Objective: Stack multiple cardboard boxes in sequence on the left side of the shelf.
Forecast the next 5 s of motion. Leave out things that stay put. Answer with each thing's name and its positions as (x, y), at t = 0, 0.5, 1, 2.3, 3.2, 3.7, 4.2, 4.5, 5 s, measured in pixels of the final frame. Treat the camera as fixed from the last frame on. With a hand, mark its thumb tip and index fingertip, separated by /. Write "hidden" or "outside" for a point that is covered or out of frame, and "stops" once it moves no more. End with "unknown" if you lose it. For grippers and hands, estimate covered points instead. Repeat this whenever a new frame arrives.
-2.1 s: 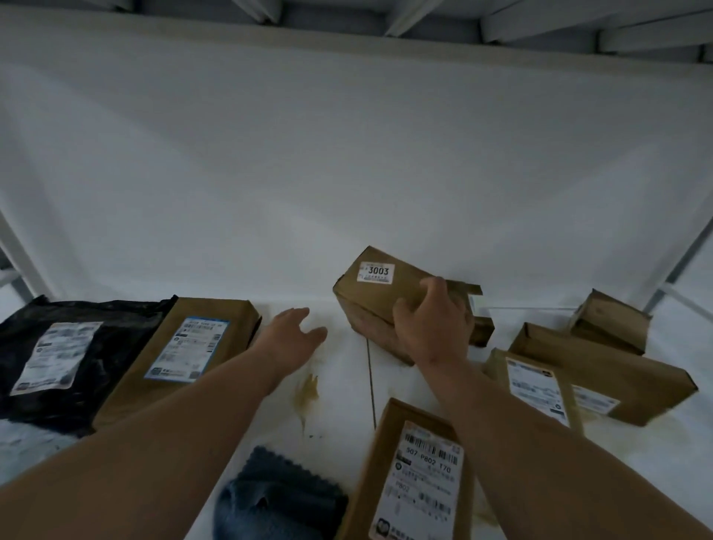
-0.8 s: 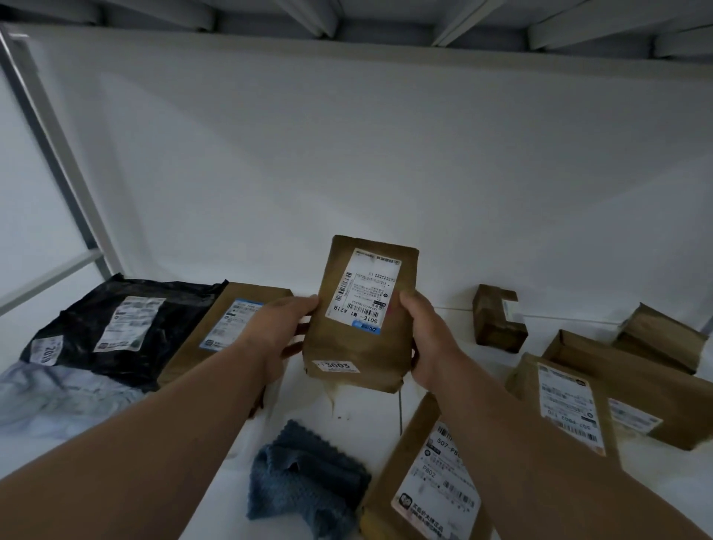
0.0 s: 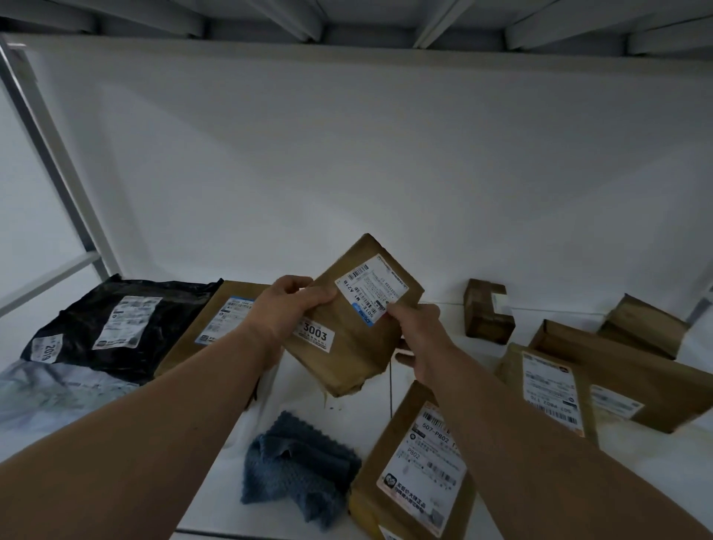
large cardboard box labeled 3003: (351, 317) (335, 316) (274, 284) (239, 306) (231, 298) stops
left hand: (339, 290)/(322, 283) (308, 274)/(295, 284) (226, 258)/(227, 277) (172, 279)/(175, 299) (203, 235)/(203, 255) (378, 321)/(376, 318) (463, 359)/(452, 337) (489, 343)/(475, 324) (504, 343)/(490, 328)
right hand: (386, 307)/(404, 306) (377, 302)/(421, 293) (329, 282)/(340, 300) (235, 279)/(257, 292) (290, 290)/(290, 305) (469, 355)/(467, 331) (582, 389)/(591, 376) (589, 367)/(594, 333) (615, 375)/(602, 350)

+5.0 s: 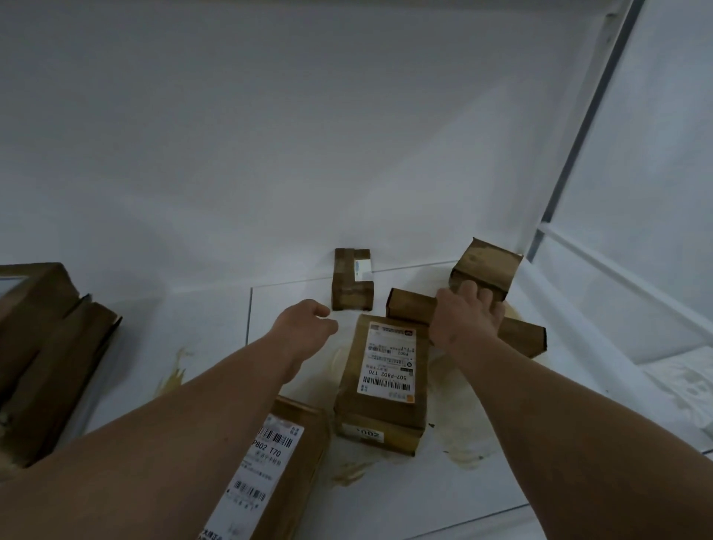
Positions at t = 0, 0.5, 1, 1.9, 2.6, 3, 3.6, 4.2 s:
flat stained cardboard box: (468, 323) (373, 277) (288, 297) (149, 302) (102, 315) (34, 329) outside outside
left hand: (335, 319)/(327, 305) (285, 256)/(307, 286) (213, 313)/(207, 280) outside outside/(21, 333) outside outside outside
right hand: (447, 326)/(439, 302) (387, 309)/(371, 283) (355, 302)/(367, 277) (187, 315)/(206, 277) (111, 329)/(102, 341) (55, 329)/(38, 342) outside outside

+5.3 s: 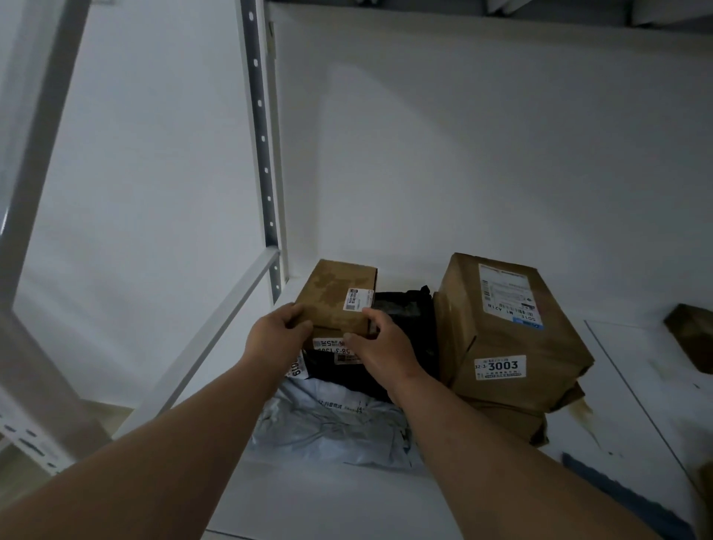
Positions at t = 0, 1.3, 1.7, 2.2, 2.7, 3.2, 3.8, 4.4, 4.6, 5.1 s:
flat stained cardboard box: (336, 303) (384, 323) (400, 351) stops
left hand: (308, 323)/(304, 303) (354, 339)/(355, 337) (397, 297)/(391, 317) (591, 323)/(556, 329) (526, 324)/(494, 319) (514, 326)/(475, 296) outside/(688, 412) outside outside outside
right hand: (345, 333)/(359, 308) (375, 360)/(387, 344) (417, 331)/(413, 335) (645, 362)/(624, 359) (591, 353)/(586, 341) (591, 360)/(581, 362) outside outside outside outside

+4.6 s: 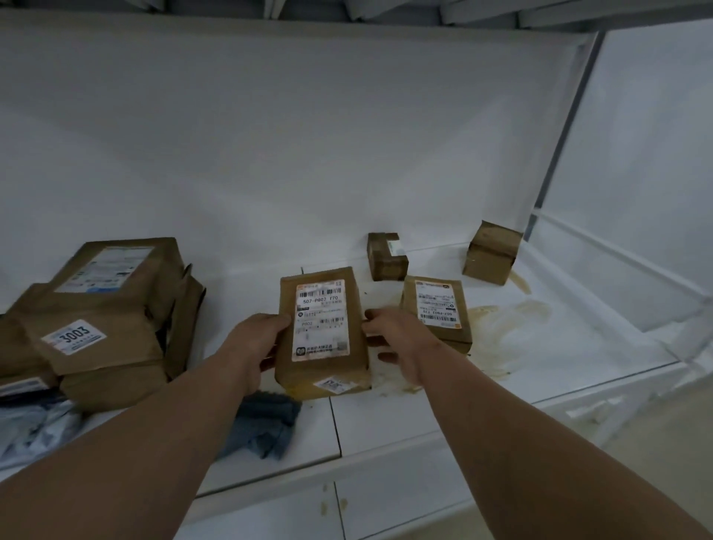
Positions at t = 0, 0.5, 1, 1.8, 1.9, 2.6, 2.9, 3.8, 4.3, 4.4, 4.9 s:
yellow-stained cardboard box labeled 3013: (323, 332) (302, 325) (312, 328) (266, 302) (246, 295) outside outside outside (15, 321) stops
left hand: (291, 318)/(298, 326) (250, 329)/(268, 337) (266, 312)/(275, 322) (212, 297)/(214, 296) (189, 290)/(192, 288) outside outside outside outside outside (260, 267)/(275, 252)
right hand: (364, 328)/(357, 322) (350, 319)/(339, 298) (353, 302)/(347, 312) (300, 310)/(300, 295) (278, 305)/(277, 288) outside outside outside outside outside (313, 298)/(290, 281)

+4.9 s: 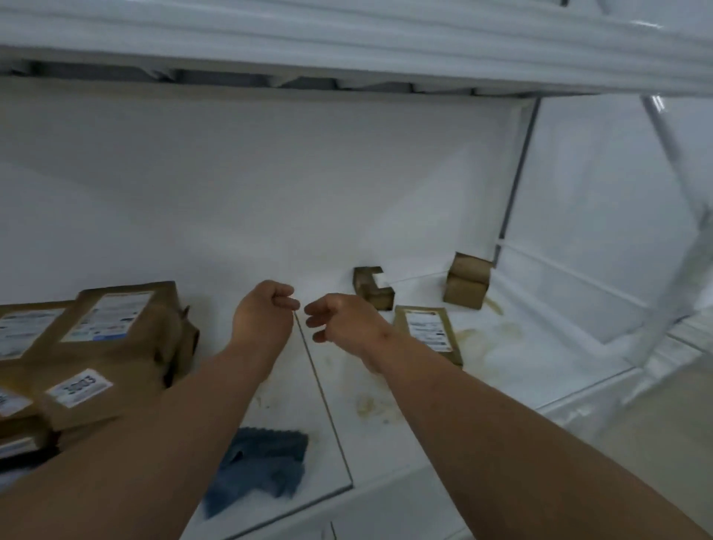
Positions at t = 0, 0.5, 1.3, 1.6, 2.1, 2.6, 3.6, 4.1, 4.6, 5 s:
small cube-like cardboard box: (468, 281) (468, 281) (468, 281) (468, 281) (466, 283) (463, 290) (451, 276) (422, 272) (383, 279) (351, 298)
left hand: (278, 305)/(291, 290) (410, 324)/(404, 302) (436, 288)/(426, 281) (441, 277)/(430, 274) (443, 277)/(432, 274) (449, 278)/(441, 278) (444, 260)/(431, 267) (413, 268)/(408, 259) (362, 264)/(370, 256) (318, 307)/(326, 270)
right hand: (331, 331)/(307, 316) (463, 333)/(449, 319) (472, 299)/(467, 294) (482, 285)/(476, 283) (476, 287)/(472, 289) (485, 283)/(480, 288) (485, 267)/(481, 252) (461, 267)/(450, 249) (424, 241)/(394, 262) (383, 302)/(373, 286)

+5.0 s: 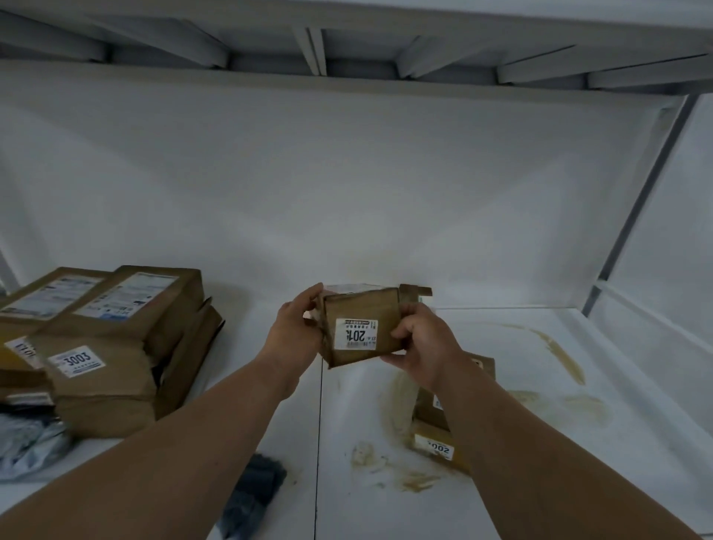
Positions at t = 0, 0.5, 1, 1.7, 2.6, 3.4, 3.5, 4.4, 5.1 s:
small cube-like cardboard box: (362, 325) (360, 313) (337, 312) (139, 252) (62, 275) (48, 272) stops
yellow-edged cardboard box labeled 2002: (446, 421) (446, 421) (446, 421) (446, 421) (446, 421) (446, 421) (446, 421) (449, 402) (403, 346)
left hand: (314, 329)/(332, 288) (327, 304)/(335, 294) (319, 302)/(311, 293) (64, 243)/(62, 227) outside (61, 226)/(82, 251) (108, 233)/(119, 262) (421, 378)/(419, 381) (369, 355)/(375, 345)
right hand: (396, 340)/(389, 316) (397, 321)/(391, 307) (371, 300)/(366, 291) (126, 251)/(146, 234) (1, 270)/(37, 252) (93, 264)/(94, 281) (140, 280)/(137, 285) (479, 378)/(488, 380) (435, 346)/(430, 331)

